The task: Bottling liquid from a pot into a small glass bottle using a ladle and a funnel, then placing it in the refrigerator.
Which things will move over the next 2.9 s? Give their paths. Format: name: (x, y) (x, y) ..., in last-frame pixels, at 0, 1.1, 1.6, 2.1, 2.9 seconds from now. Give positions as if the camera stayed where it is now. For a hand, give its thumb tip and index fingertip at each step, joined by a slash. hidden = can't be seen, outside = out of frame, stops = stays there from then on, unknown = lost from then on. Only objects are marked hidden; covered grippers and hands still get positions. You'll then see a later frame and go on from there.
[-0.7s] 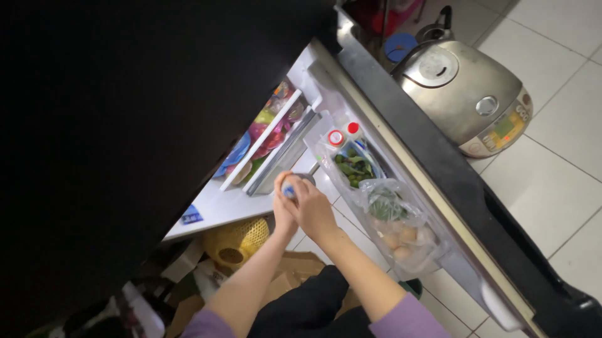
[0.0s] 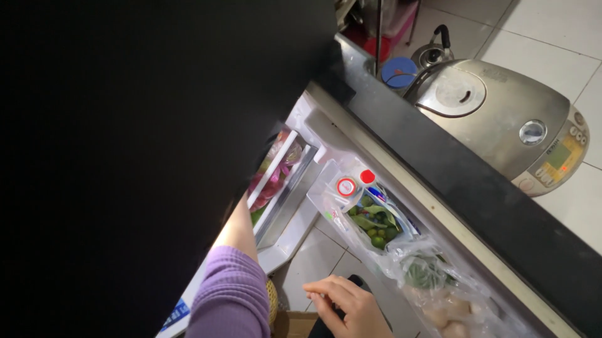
black lower refrigerator door: (466, 197) (369, 225) (309, 181) (309, 181) hidden
left hand: (262, 158)/(254, 158) outside unknown
right hand: (315, 293)/(303, 288) outside outside outside unknown

